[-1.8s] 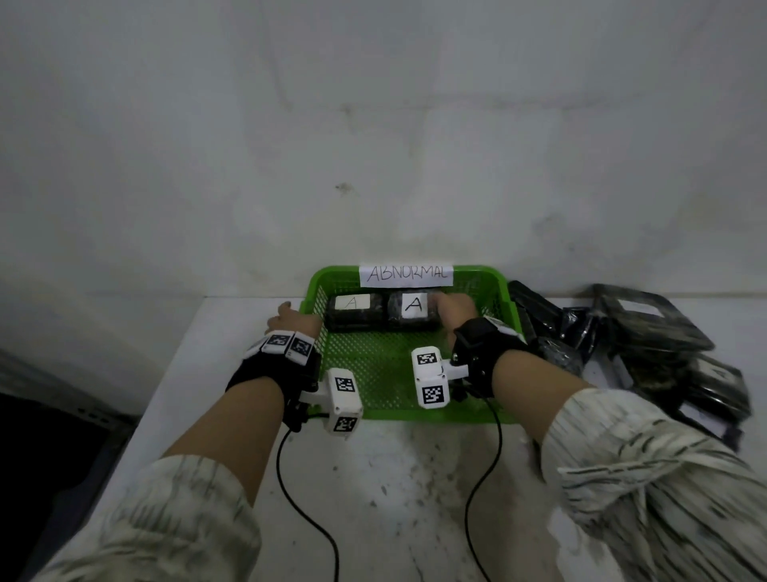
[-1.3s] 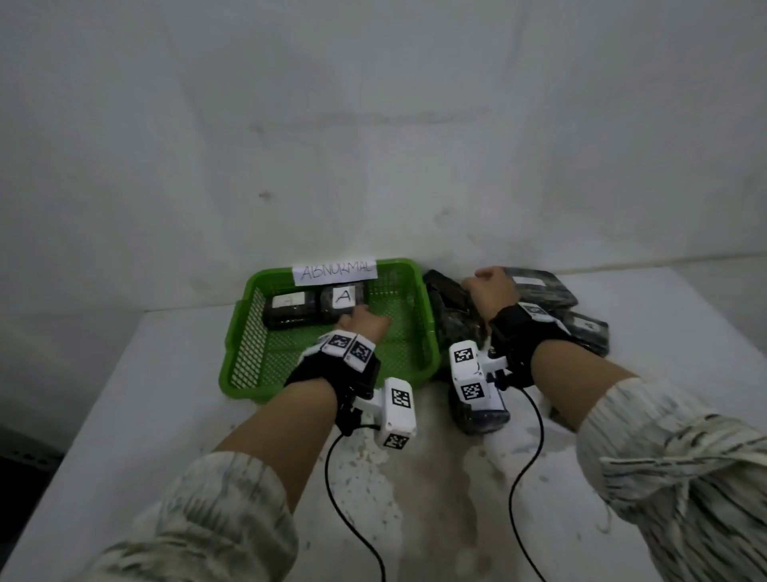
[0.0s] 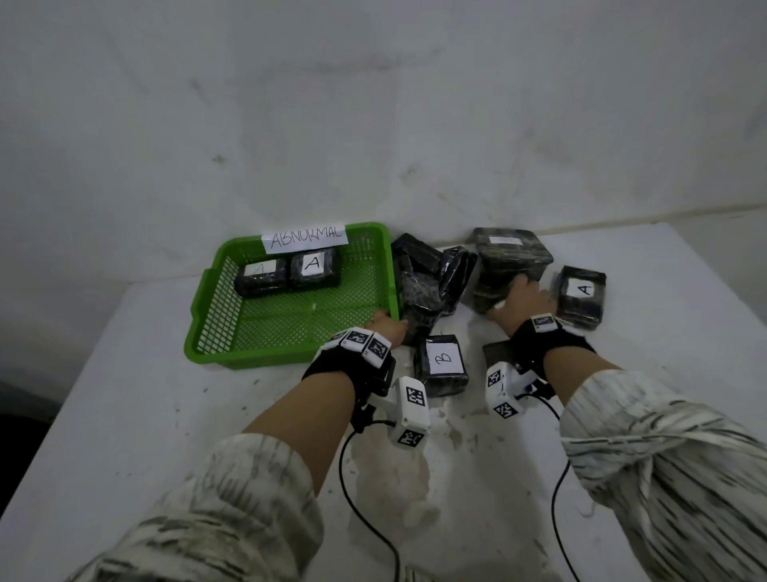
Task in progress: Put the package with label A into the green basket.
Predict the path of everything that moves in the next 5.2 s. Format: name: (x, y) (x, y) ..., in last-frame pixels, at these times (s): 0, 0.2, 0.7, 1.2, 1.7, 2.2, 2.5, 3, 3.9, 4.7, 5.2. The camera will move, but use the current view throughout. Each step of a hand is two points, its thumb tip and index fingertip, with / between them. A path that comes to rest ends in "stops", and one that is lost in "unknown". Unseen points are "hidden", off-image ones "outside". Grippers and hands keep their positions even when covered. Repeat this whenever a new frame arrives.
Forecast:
small black package with thin A label: (491, 290) (482, 284) (384, 270) (356, 289) (345, 290) (348, 306) (348, 308) (351, 314) (342, 307) (344, 296) (331, 309)
large square dark wrapped package: (512, 250) (520, 250) (516, 265) stops
left hand: (407, 325)/(388, 319) (404, 308)/(379, 302) (365, 274)/(370, 264) (340, 279)/(342, 266) (331, 292)/(329, 267) (333, 300)/(332, 268) (333, 297)/(330, 280) (332, 293)/(327, 277) (326, 285)/(336, 280) (339, 304)/(329, 275) (324, 310)/(329, 277)
right hand: (487, 308)/(518, 288) (463, 266)/(487, 251) (394, 224)/(402, 261) (363, 264)/(355, 271) (342, 288)/(346, 276) (342, 294)/(347, 291) (340, 296)/(339, 289) (338, 288)/(340, 293) (337, 277)/(329, 291) (338, 313)/(335, 291) (325, 288)/(328, 280)

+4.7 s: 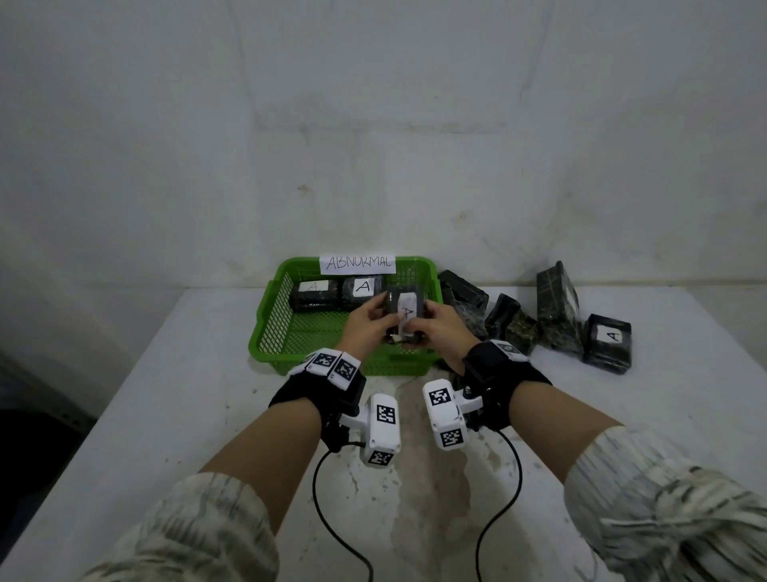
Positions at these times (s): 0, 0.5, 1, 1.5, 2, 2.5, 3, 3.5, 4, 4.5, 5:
small black package with thin A label: (405, 313) (393, 323) (400, 318) (397, 318) (397, 320) (400, 318) (397, 312) (394, 310) (388, 308) (398, 313) (400, 316)
left hand: (402, 319)/(391, 294) (386, 324)/(392, 296) (397, 304)/(396, 292) (395, 315)/(391, 296) (386, 297)/(388, 301) (392, 295)/(401, 292) (391, 305)/(399, 293) (386, 298)/(389, 288) (382, 299)/(390, 299) (393, 340)/(397, 280) (397, 342)/(405, 296)
right hand: (401, 327)/(396, 309) (396, 302)/(394, 297) (404, 304)/(396, 302) (395, 326)/(394, 307) (398, 317)/(399, 300) (397, 300)/(393, 296) (395, 311)/(390, 296) (393, 315)/(394, 288) (392, 324)/(393, 295) (405, 290)/(389, 297) (400, 305)/(393, 305)

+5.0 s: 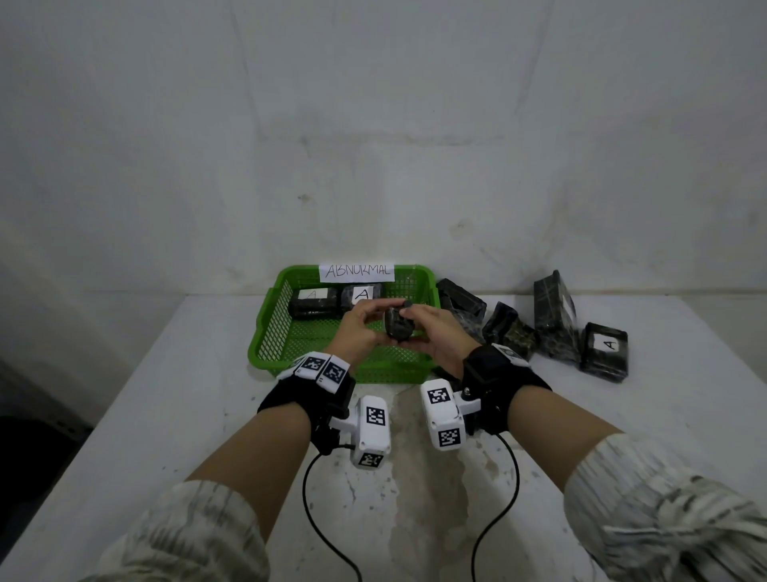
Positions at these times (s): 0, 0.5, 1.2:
small black package with thin A label: (399, 323) (400, 316) (395, 306)
left hand: (396, 349)/(404, 303) (405, 336)/(399, 296) (377, 304)/(389, 318)
right hand: (399, 312)/(392, 311) (415, 308)/(391, 316) (380, 323)/(382, 305)

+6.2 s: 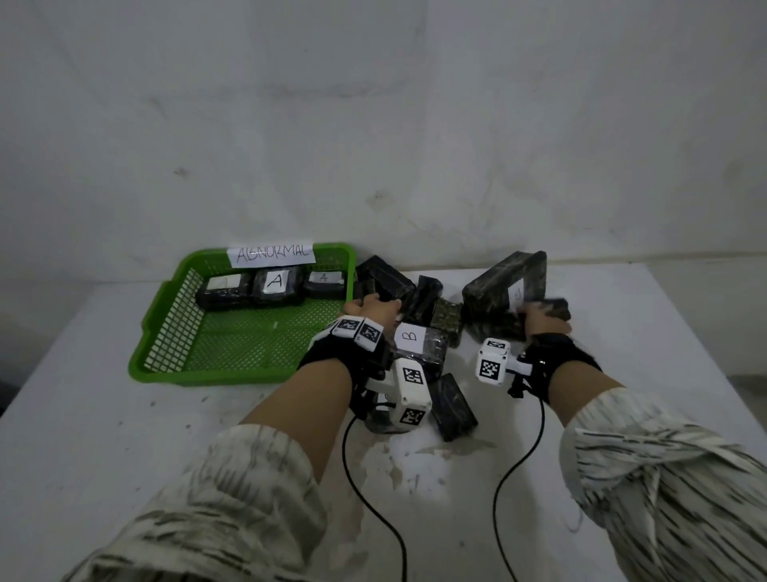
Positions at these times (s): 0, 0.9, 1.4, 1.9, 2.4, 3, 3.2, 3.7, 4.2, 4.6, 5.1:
wide black wrapped package with A label: (549, 312) (325, 302) (309, 304) (312, 300) (311, 303) (312, 307) (312, 312) (308, 318) (303, 327) (312, 327) (322, 320)
left hand: (397, 298)/(373, 297) (295, 290)/(298, 274) (290, 295)/(280, 277) (298, 300)/(285, 277) (301, 321)/(290, 280) (300, 315)/(293, 282) (297, 314)/(294, 283) (293, 313)/(288, 287) (293, 304)/(282, 294) (291, 297)/(282, 299) (287, 310)/(303, 286)
right hand: (521, 301)/(539, 319) (347, 272)/(338, 289) (321, 312)/(328, 300) (305, 327)/(336, 303) (311, 311)/(312, 312) (312, 310)/(313, 309) (305, 316)/(310, 311) (307, 303)/(311, 302) (292, 299)/(300, 302) (292, 300)/(308, 294) (314, 274)/(304, 293)

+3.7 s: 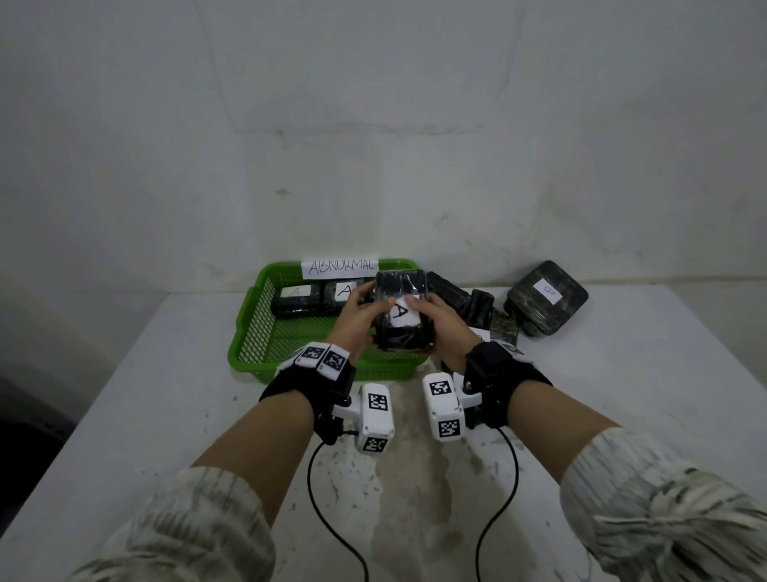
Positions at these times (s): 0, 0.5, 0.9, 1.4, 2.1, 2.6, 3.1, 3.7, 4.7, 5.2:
left hand: (393, 305)/(382, 286) (392, 297)/(380, 290) (393, 290)/(382, 294) (388, 302)/(401, 283) (392, 292)/(389, 282) (391, 290)/(383, 279) (389, 297)/(379, 277) (387, 305)/(380, 280) (384, 324)/(381, 286) (389, 324)/(381, 280)
right hand: (405, 297)/(402, 299) (401, 289)/(397, 297) (397, 292)/(398, 293) (416, 270)/(397, 290) (413, 289)/(395, 298) (403, 286)/(390, 292) (397, 300)/(389, 297) (397, 300)/(392, 292) (396, 325)/(391, 297) (416, 279)/(399, 292)

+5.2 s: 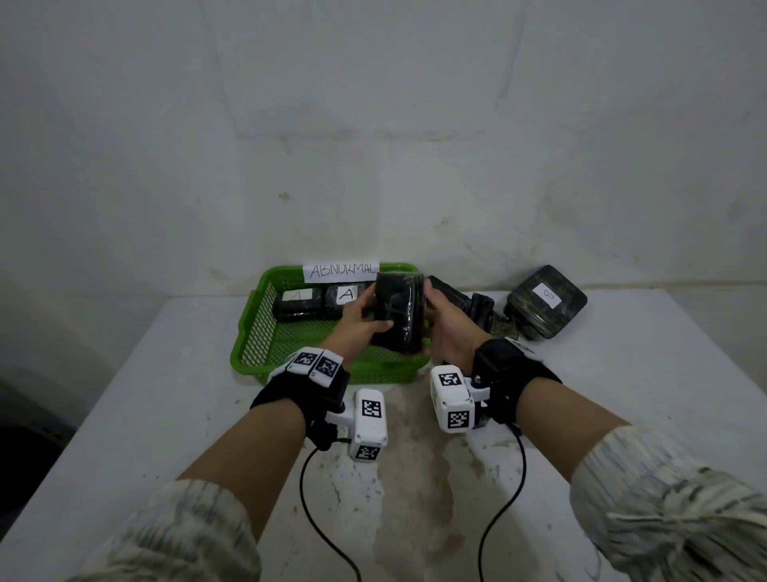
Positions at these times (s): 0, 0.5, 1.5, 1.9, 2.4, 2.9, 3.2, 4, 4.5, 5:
left hand: (391, 327)/(383, 284) (398, 299)/(393, 274) (393, 311)/(384, 278) (373, 300)/(383, 287) (406, 310)/(409, 309) (400, 309)/(408, 315) (399, 305)/(410, 315) (388, 294)/(392, 284) (377, 287)/(396, 297) (357, 287)/(386, 310)
right hand: (418, 283)/(401, 295) (403, 291)/(392, 298) (393, 322)/(391, 298) (410, 281)/(400, 299) (403, 267)/(408, 272) (395, 285)/(400, 280) (393, 288)/(403, 276) (389, 290)/(408, 282) (389, 299)/(397, 280) (396, 291)/(389, 303)

